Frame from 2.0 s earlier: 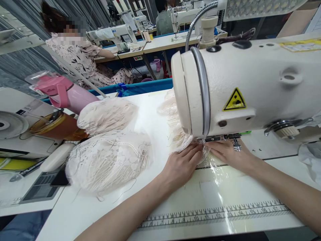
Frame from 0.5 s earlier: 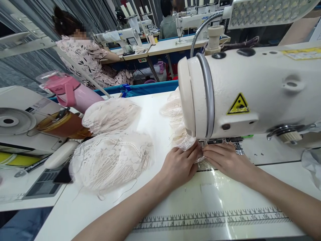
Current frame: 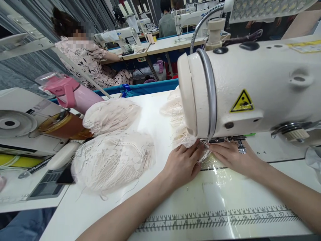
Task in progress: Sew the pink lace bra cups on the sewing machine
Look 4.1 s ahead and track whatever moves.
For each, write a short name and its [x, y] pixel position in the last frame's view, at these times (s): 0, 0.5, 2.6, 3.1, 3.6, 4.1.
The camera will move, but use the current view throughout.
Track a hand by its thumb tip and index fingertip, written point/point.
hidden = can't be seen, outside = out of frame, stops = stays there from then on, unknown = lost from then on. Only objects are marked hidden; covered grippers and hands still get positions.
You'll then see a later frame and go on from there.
pink lace bra cup: [191, 143] [188, 143] [184, 141] [184, 139] [184, 139] [180, 129]
left hand: [198, 161]/[203, 146] [198, 162]/[204, 149] [196, 157]/[201, 145] [198, 156]/[199, 145] [197, 156]/[199, 144] [191, 141]/[194, 135]

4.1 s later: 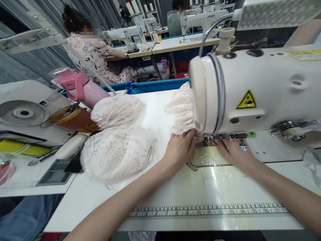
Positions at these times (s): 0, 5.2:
pink lace bra cup: [184, 126] [194, 131]
pink lace bra cup: [119, 153] [107, 165]
left hand: [194, 138]/[197, 133] [148, 151]/[135, 137]

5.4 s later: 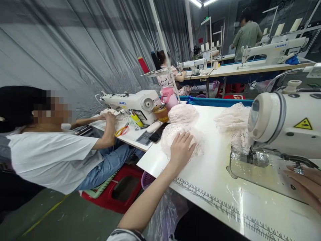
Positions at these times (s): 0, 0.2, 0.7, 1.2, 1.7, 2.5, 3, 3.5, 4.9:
pink lace bra cup: [182, 141] [185, 140] [235, 169] [245, 175] [244, 171] [244, 169] [245, 158] [245, 155] [242, 157]
left hand: [194, 142]/[195, 138] [191, 139]/[193, 140] [234, 163]/[240, 172] [248, 178]/[249, 168] [252, 169]/[254, 157] [251, 168]/[253, 156] [251, 176]/[251, 163] [234, 159]/[237, 159] [234, 162]/[253, 159]

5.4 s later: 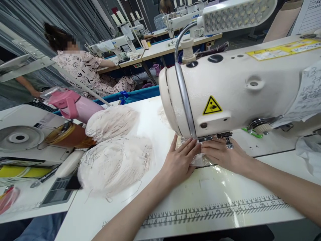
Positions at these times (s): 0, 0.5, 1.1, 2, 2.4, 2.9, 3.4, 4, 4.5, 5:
pink lace bra cup: [193, 151] [191, 149] [189, 148] [190, 147] [189, 146] [190, 145] [190, 145] [187, 149] [186, 148] [187, 146]
left hand: [193, 160]/[202, 145] [190, 160]/[203, 149] [190, 160]/[198, 147] [197, 160]/[199, 145] [197, 158]/[199, 144] [194, 155]/[198, 153] [188, 156]/[194, 155] [193, 162]/[190, 167] [191, 163]/[199, 147] [189, 160]/[197, 145]
right hand: [211, 148]/[206, 152] [211, 148]/[203, 152] [206, 153]/[199, 154] [211, 148]/[203, 147] [213, 145]/[205, 146] [210, 147]/[203, 145] [205, 151]/[200, 152] [200, 166]/[200, 171] [200, 164]/[196, 169] [201, 162]/[196, 167]

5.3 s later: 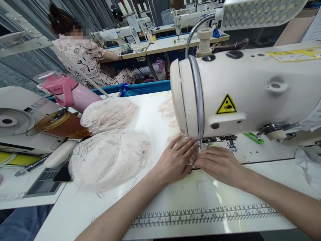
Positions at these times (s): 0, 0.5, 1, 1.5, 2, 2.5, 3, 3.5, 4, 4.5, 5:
pink lace bra cup: [188, 147] [189, 148] [190, 149] [185, 145] [182, 143] [181, 141] [180, 141] [181, 141] [181, 141] [181, 139] [181, 138]
left hand: [191, 161]/[198, 145] [195, 162]/[199, 145] [195, 163]/[202, 147] [191, 156]/[195, 154] [190, 154]/[194, 151] [194, 158]/[201, 147] [196, 157]/[201, 146] [197, 156]/[200, 144] [196, 154]/[199, 144] [197, 155]/[198, 147] [197, 155]/[197, 147]
right hand: [202, 163]/[197, 166] [205, 156]/[203, 161] [211, 150]/[206, 152] [203, 157]/[197, 158] [205, 153]/[197, 153] [205, 148]/[201, 148] [209, 147]/[201, 144] [209, 147]/[203, 139] [208, 149]/[203, 145] [205, 152]/[200, 146] [205, 153]/[199, 145]

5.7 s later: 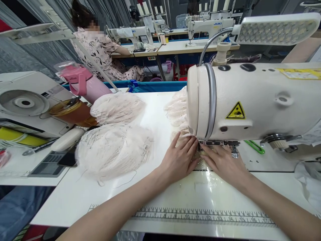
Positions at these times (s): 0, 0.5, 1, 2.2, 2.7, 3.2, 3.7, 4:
pink lace bra cup: [115, 151] [115, 151] [115, 151] [33, 158] outside hidden [200, 192] [196, 190]
left hand: [200, 158]/[198, 145] [197, 161]/[196, 145] [128, 156]/[129, 158] outside unknown
right hand: [205, 156]/[203, 145] [217, 156]/[210, 150] unknown

